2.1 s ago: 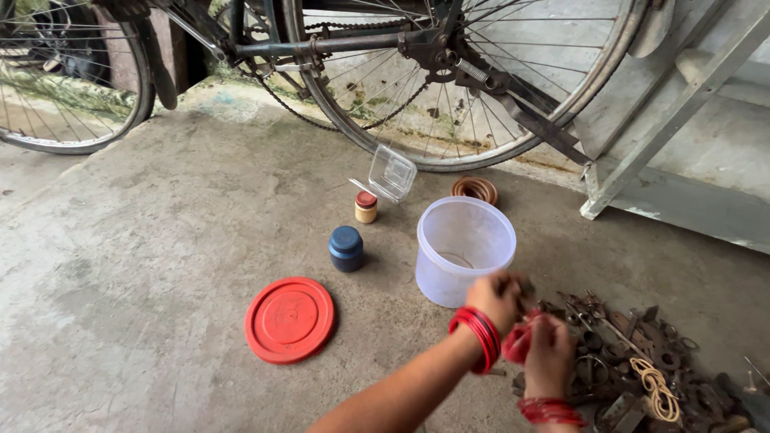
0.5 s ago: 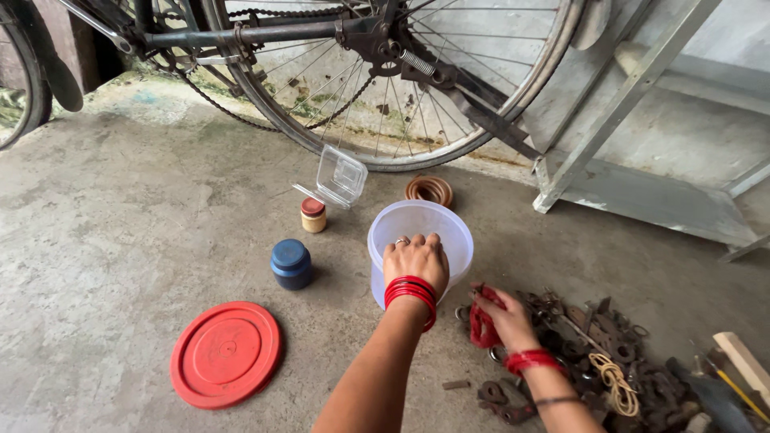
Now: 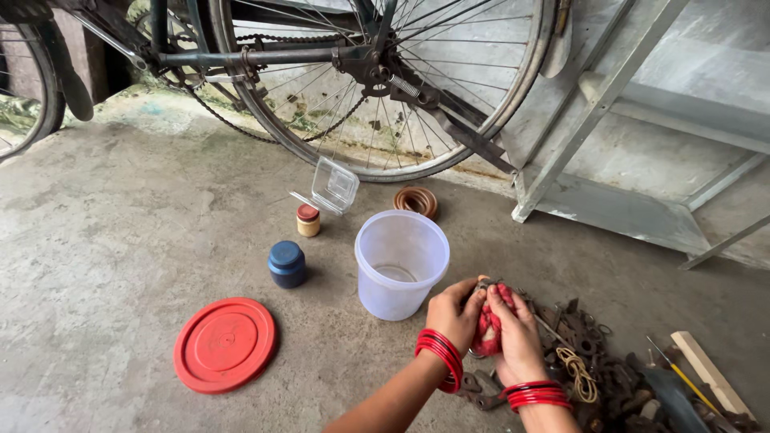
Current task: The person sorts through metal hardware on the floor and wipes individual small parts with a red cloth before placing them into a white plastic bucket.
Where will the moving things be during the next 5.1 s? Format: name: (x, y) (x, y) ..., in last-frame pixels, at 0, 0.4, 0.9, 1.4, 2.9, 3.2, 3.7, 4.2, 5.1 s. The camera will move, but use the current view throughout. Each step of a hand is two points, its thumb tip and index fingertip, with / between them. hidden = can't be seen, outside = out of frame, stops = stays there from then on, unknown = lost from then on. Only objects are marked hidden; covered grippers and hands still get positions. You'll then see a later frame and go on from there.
red cloth: (491, 322) (499, 327) (515, 308) (507, 319) (357, 374) stops
coiled yellow cord: (577, 374) (577, 374) (577, 374) (577, 374) (577, 374) (577, 374) hidden hidden (597, 340)
small shiny metal ring: (485, 284) (482, 292) (499, 303) (493, 305) (463, 319) (463, 327) hidden hidden hidden
left hand: (481, 291)/(478, 276) (480, 296)/(481, 282) (489, 304)/(496, 301) (491, 307)/(492, 307) (465, 321)/(461, 313) (462, 334)/(459, 324) (470, 354)/(466, 344) (462, 348)/(455, 337) (463, 350)/(457, 339)
right hand: (494, 294)/(488, 285) (515, 296)/(513, 274) (525, 293)/(520, 281) (505, 317)/(504, 295) (437, 363)/(444, 342) (547, 354)/(587, 344) (524, 354)/(551, 330) (483, 357)/(498, 331) (564, 373)/(559, 343)

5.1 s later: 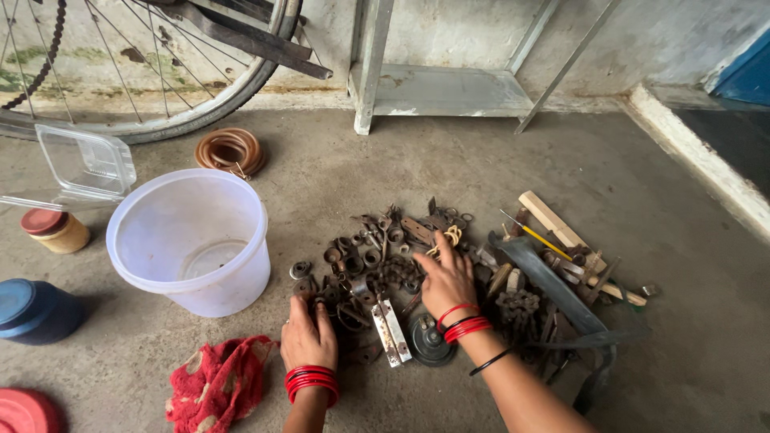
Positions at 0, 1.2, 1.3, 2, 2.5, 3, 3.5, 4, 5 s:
black rubber strip: (568, 307) (543, 322) (522, 320) (482, 348) (457, 356) (472, 383) (481, 368) stops
coiled yellow cord: (446, 239) (405, 249) stops
right hand: (430, 281)/(419, 253) (426, 284)/(436, 253) (409, 292)/(416, 259) (461, 286)/(472, 258) (472, 351)/(471, 320) (457, 353)/(458, 317) (436, 325)/(428, 306) (408, 292)/(412, 262) (556, 342)/(559, 324)

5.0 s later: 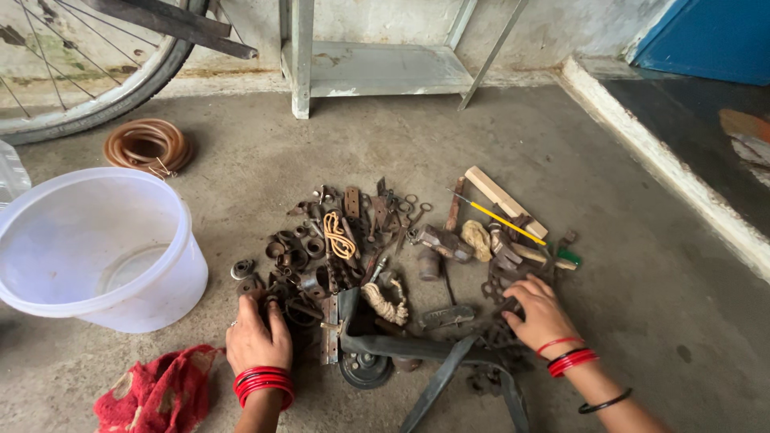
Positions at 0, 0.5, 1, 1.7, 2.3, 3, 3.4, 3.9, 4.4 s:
black rubber strip: (433, 351) (433, 351) (433, 351) (433, 351) (433, 351) (433, 351) (433, 351) (470, 284) (510, 245)
small hammer: (503, 247) (503, 247) (508, 238) (530, 302) stops
dark maroon rag: hidden hidden (515, 227) (515, 227) (512, 227) (545, 227) (526, 228) (526, 228) hidden
right hand: (507, 314)/(508, 296) (538, 331)/(530, 323) (520, 239)/(522, 230) (557, 310)/(548, 305) (490, 259)/(497, 235) (554, 238)/(569, 218) (481, 270)/(479, 248) (496, 276)/(477, 259) (540, 257)/(536, 231)

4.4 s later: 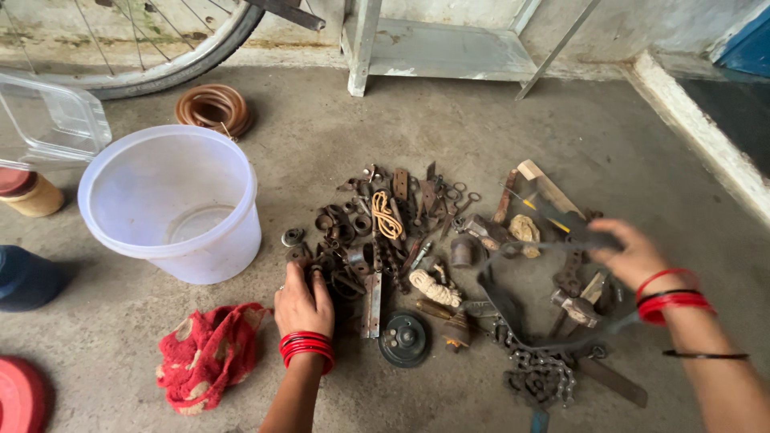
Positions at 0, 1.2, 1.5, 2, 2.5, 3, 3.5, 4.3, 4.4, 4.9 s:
coiled yellow cord: (386, 214) (386, 214) (386, 214) (386, 214) (376, 227) (365, 241) (308, 265) hidden hidden hidden
left hand: (315, 274)/(306, 266) (302, 283)/(292, 275) (301, 284)/(293, 277) (303, 284)/(292, 275) (298, 287)/(284, 274) (298, 285)/(287, 275) (296, 290)/(284, 279) (286, 277)/(273, 274) (298, 265)/(282, 260) (279, 249)/(265, 243)
right hand: (593, 258)/(593, 230) (420, 276)/(419, 236) (475, 260)/(477, 231) (326, 274)/(326, 241) (350, 260)/(341, 246) (368, 233)/(374, 212) (321, 268)/(310, 249) (322, 303)/(311, 267) (319, 304)/(313, 265) (314, 309)/(306, 276)

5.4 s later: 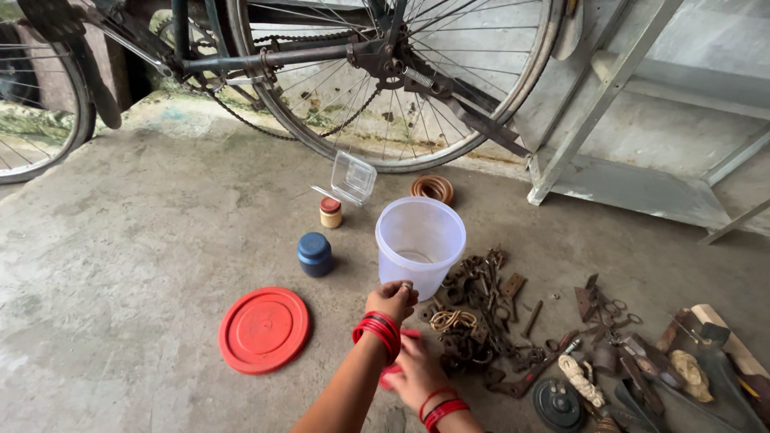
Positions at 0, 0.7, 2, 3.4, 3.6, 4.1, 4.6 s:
red cloth: (397, 361) (472, 284) (534, 339) (513, 355) (511, 355) (510, 349) (494, 307)
white plastic bucket: (420, 245) (420, 245) (400, 241) (358, 258) stops
small rusty metal piece: (407, 286) (453, 285) (396, 266) hidden hidden hidden hidden
dark metal bar piece: hidden hidden hidden hidden hidden (479, 300) (465, 287)
left hand: (406, 286)/(411, 283) (459, 287)/(461, 286) (371, 258)/(350, 245) (483, 324)/(476, 279) (482, 334)/(500, 283) (480, 301)/(482, 289) (456, 282)/(472, 276)
right hand: (394, 359)/(394, 338) (476, 289)/(472, 280) (538, 338)/(549, 331) (511, 371)/(525, 347) (510, 372)/(524, 347) (510, 376)/(527, 367) (508, 314)/(514, 297)

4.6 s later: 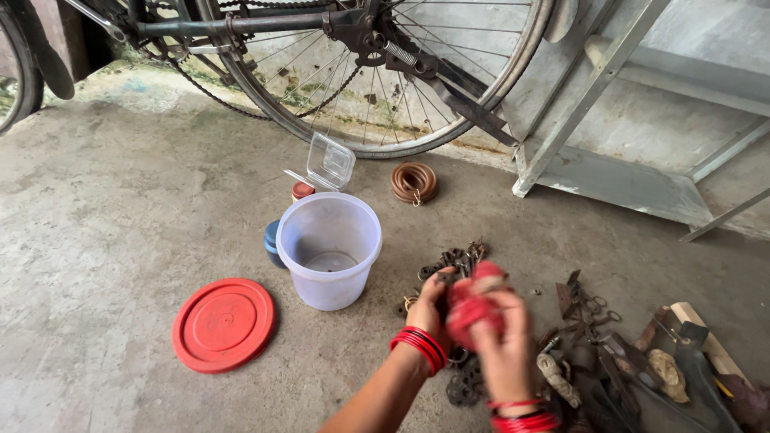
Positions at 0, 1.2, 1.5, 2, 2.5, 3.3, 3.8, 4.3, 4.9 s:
red cloth: (474, 307) (461, 324) (464, 347) (475, 356) (476, 360) (476, 361) (502, 351) (493, 290) (476, 319)
dark metal bar piece: (445, 284) (438, 296) (398, 221) (358, 230) (321, 273) stops
rusty metal fitting: hidden hidden hidden hidden (464, 255) (456, 281) (445, 296) (481, 305) hidden
left hand: (436, 278)/(452, 273) (435, 283)/(440, 275) (393, 230)/(398, 203) (357, 240)/(366, 235) (446, 266)/(459, 253) (449, 272)/(453, 282) (436, 283)/(436, 294) (484, 318)/(486, 309) (453, 294)/(444, 304)
right hand: (488, 316)/(496, 297) (450, 329)/(458, 306) (463, 354)/(474, 333) (475, 370)/(482, 346) (477, 372)/(485, 349) (477, 378)/(486, 350) (492, 343)/(503, 326) (499, 291)/(484, 286) (468, 318)/(461, 306)

